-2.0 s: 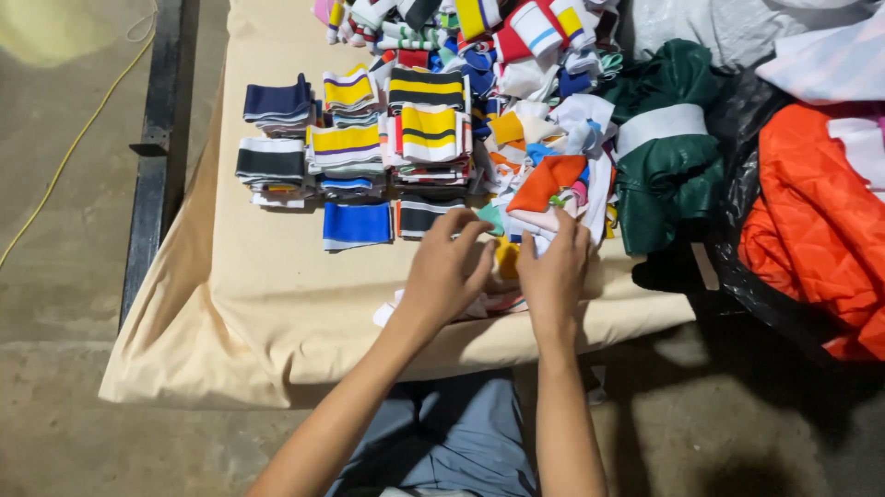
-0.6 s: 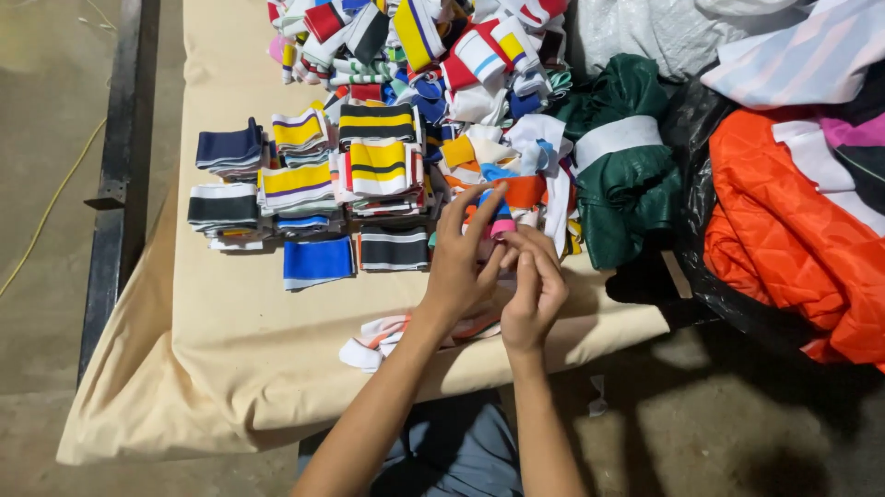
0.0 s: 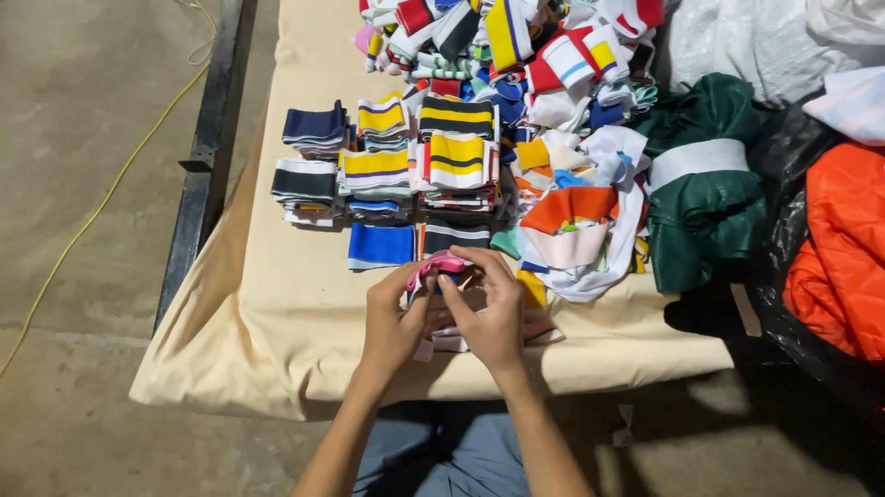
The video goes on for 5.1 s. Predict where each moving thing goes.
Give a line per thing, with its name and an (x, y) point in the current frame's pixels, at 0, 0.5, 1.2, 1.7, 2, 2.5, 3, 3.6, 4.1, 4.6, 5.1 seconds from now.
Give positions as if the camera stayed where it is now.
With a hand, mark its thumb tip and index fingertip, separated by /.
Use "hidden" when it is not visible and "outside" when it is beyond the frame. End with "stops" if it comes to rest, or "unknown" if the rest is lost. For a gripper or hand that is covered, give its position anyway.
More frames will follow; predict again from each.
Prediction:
blue fabric strip with pink and black stripes: (442, 272) (427, 284) (434, 272) (439, 272) (440, 274) (431, 281) (430, 289) (381, 243) stops
left hand: (434, 273)/(447, 263) (415, 275)/(433, 270) (398, 275)/(427, 295) (385, 269)/(405, 278) (388, 269)/(405, 272) (406, 275)/(428, 300) (412, 279)/(426, 271) (375, 236)/(359, 226) (367, 234)/(354, 224) (362, 238)/(356, 230) (360, 249)/(364, 232)
right hand: (441, 276)/(451, 245) (442, 279)/(452, 265) (456, 273)/(455, 261) (481, 265)/(479, 266) (482, 263)/(480, 266) (413, 293)/(416, 290) (429, 288)/(432, 273) (395, 243)/(390, 239) (393, 244)/(388, 232) (393, 249)/(392, 236) (389, 253)/(385, 243)

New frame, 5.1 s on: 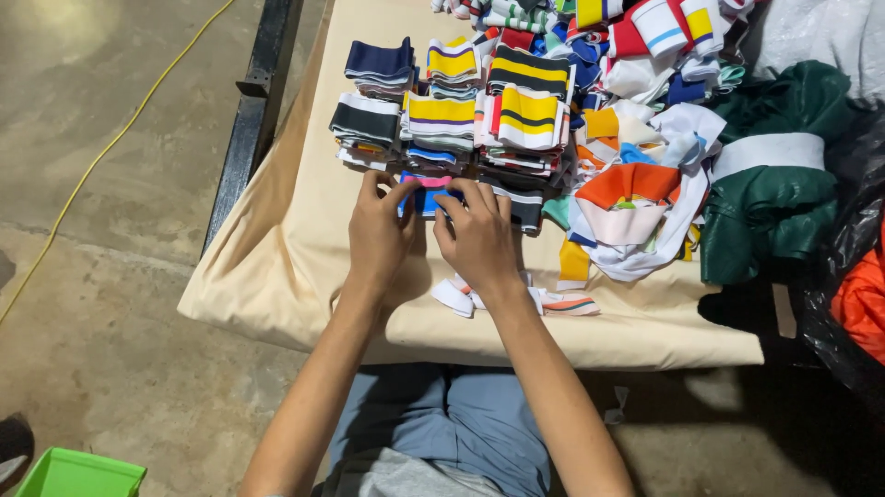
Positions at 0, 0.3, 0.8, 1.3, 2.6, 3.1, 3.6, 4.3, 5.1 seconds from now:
purple fabric strip with red stripe: hidden hidden hidden hidden (694, 186) (665, 174) (657, 187) (538, 225) (497, 241)
orange and pale pink fabric strip: (626, 191) (626, 191) (626, 191) (653, 199) (637, 209) (614, 211) stops
left hand: (408, 203)/(416, 186) (412, 205)/(419, 193) (587, 268)/(594, 250) (646, 209)/(650, 165) (630, 218)/(638, 190) (658, 205)/(670, 174) (655, 185)/(658, 188) (498, 197)/(502, 226) (491, 254)/(484, 261)
right hand: (440, 211)/(436, 200) (443, 221)/(446, 222) (596, 263)/(660, 223) (647, 270)/(657, 239) (675, 204)/(670, 194) (653, 213)/(671, 203) (670, 210)/(688, 195) (550, 228)/(545, 230) (499, 260)/(525, 201)

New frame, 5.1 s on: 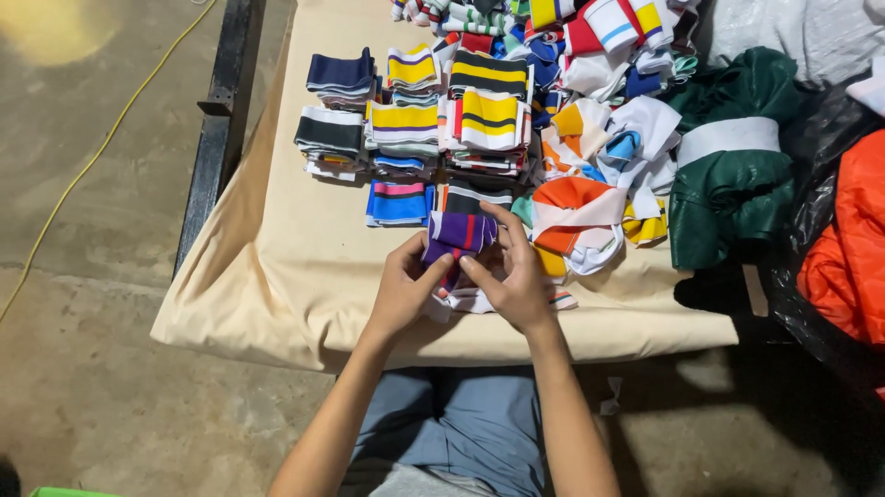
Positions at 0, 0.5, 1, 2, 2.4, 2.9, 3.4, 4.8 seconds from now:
purple fabric strip with red stripe: (459, 240) (474, 258) (495, 265) (485, 243) (463, 264) stops
left hand: (454, 253)/(448, 262) (462, 305)/(443, 307) (462, 328)/(443, 327) (459, 257)/(454, 226) (458, 254)/(462, 232) (459, 265)/(460, 238) (457, 259)/(459, 248) (456, 258)/(451, 243)
right hand: (461, 259)/(483, 199) (495, 240)/(504, 205) (511, 234)/(554, 195) (496, 251)/(506, 222) (480, 293)/(453, 287) (474, 252)/(471, 264) (482, 248)/(493, 236) (479, 258)/(479, 254)

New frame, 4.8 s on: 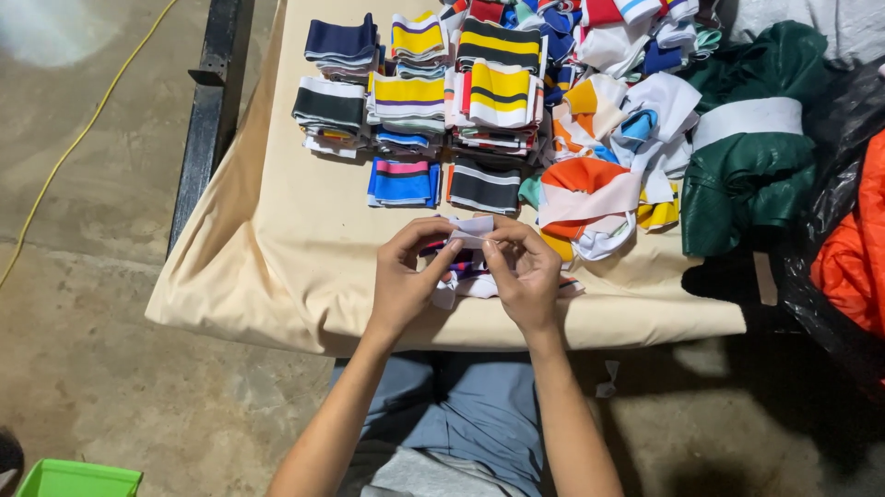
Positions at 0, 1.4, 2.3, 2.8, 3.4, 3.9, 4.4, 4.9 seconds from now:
purple fabric strip with red stripe: (462, 251) (457, 249) (448, 220) (433, 224) (419, 216) (420, 235) (415, 248) (417, 252)
left hand: (462, 243)/(457, 228) (460, 245)/(459, 237) (368, 146)/(372, 147) (294, 148)/(300, 155) (267, 138)/(274, 145) (248, 153)/(253, 157) (305, 163)/(308, 165) (279, 167)/(284, 170)
right hand: (486, 244)/(485, 239) (487, 244)/(493, 243) (475, 284)/(483, 297) (514, 253)/(512, 236) (504, 260)/(507, 259) (541, 279)/(566, 319) (492, 290)/(494, 245) (535, 277)/(550, 291)

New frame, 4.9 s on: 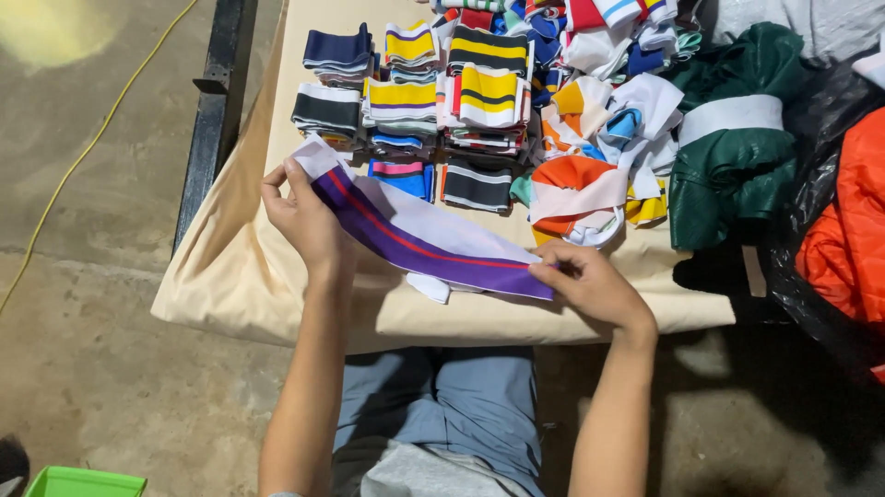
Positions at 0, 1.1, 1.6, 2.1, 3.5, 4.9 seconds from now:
purple fabric strip with red stripe: (415, 248) (473, 250) (460, 249) (468, 247) (422, 201) (483, 244)
left hand: (282, 169)/(286, 172) (470, 243)/(467, 252) (481, 265)/(477, 267) (496, 289)/(487, 277) (380, 178)/(381, 171) (475, 244)/(470, 244)
right hand: (529, 270)/(544, 284) (505, 234)/(512, 203) (505, 249)/(513, 205) (509, 254)/(512, 207) (459, 266)/(443, 244) (494, 228)/(508, 214)

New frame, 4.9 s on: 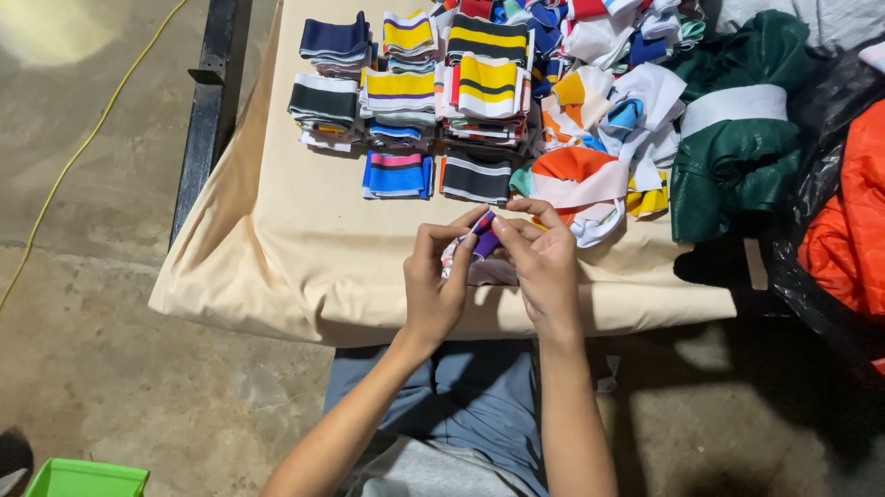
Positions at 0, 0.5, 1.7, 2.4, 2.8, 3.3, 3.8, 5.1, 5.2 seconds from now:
purple fabric strip with red stripe: (483, 236) (481, 237) (393, 174) (401, 175) stops
orange and pale pink fabric strip: (577, 173) (577, 173) (577, 173) (577, 173) (590, 166) (607, 185) (593, 184) (570, 178) (577, 175)
left hand: (474, 236)/(469, 236) (488, 258)/(485, 253) (376, 159)/(357, 154) (404, 174)/(399, 164) (599, 190)/(594, 145) (597, 196)/(608, 173) (580, 177)/(580, 158) (559, 165)/(555, 197) (563, 172)/(549, 200)
right hand: (493, 220)/(508, 206) (503, 219)/(509, 203) (416, 170)/(418, 168) (506, 203)/(519, 190) (596, 224)/(609, 187) (606, 219)/(630, 193) (606, 204)/(614, 186) (584, 55)/(573, 59) (587, 21)/(572, 28)

